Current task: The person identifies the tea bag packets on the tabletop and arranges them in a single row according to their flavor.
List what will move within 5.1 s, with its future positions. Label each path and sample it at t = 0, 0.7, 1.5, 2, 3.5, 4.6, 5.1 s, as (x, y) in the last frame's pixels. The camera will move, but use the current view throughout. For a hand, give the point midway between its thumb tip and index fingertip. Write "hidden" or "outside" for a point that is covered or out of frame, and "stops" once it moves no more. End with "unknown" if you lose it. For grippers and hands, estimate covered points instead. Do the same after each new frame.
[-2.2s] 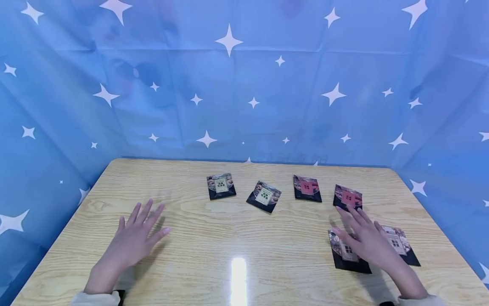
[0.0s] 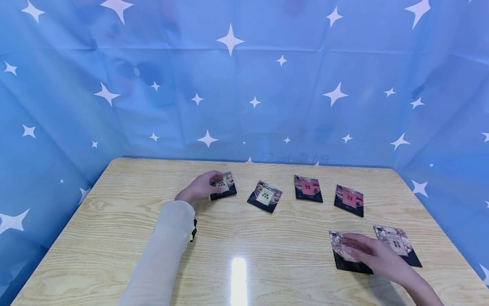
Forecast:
black tea packet with yellow-green label: (222, 185) (219, 190) (206, 204) (184, 215) (149, 228) stops
left hand: (230, 181) (229, 188) (213, 204) (190, 215) (155, 228) stops

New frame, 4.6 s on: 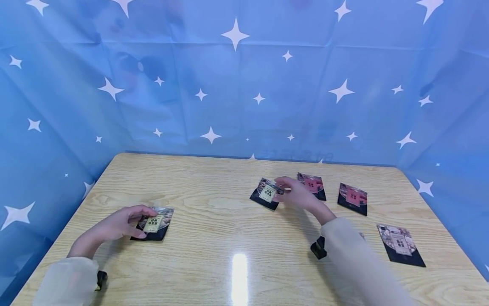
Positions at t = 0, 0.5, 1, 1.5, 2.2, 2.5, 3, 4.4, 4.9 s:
black tea packet with pale green label: (267, 194) (264, 196) (242, 208) (207, 222) (198, 227) stops
black tea packet with red label: (312, 186) (312, 186) (312, 186) (312, 186) (312, 186) (312, 186) (312, 186) (300, 192) (282, 206)
right hand: (281, 189) (273, 194) (249, 206) (214, 222) (204, 226) (216, 211) (271, 183) (304, 190) (284, 205)

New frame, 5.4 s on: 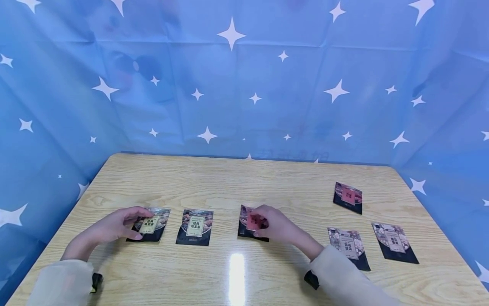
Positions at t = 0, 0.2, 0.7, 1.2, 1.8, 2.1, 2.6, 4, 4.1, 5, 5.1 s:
black tea packet with red label: (254, 224) (245, 229) stops
black tea packet with red label: (348, 197) (348, 197) (348, 197) (348, 197) (348, 198) (348, 199) (330, 201) (287, 233) stops
right hand: (258, 223) (249, 229) (256, 219) (320, 187) (357, 193) (356, 195) (336, 197) (293, 231) (294, 230) (351, 238) (353, 241)

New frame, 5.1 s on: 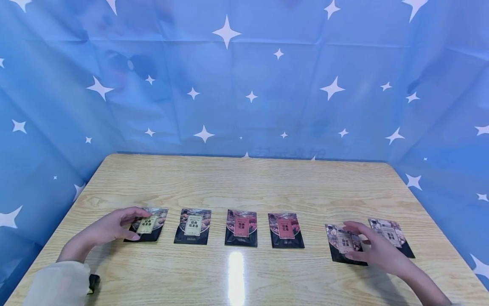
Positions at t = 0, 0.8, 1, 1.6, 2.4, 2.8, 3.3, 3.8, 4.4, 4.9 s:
black tea packet with pale pink label: (345, 244) (345, 244) (343, 242) (327, 232) (323, 230) stops
black tea packet with pale pink label: (391, 237) (391, 237) (391, 237) (391, 237) (391, 237) (391, 237) (391, 238) (390, 237) (368, 233) (360, 231)
right hand: (350, 237) (348, 243) (346, 241) (329, 231) (331, 226) (369, 218) (392, 231) (392, 236) (371, 232) (361, 231)

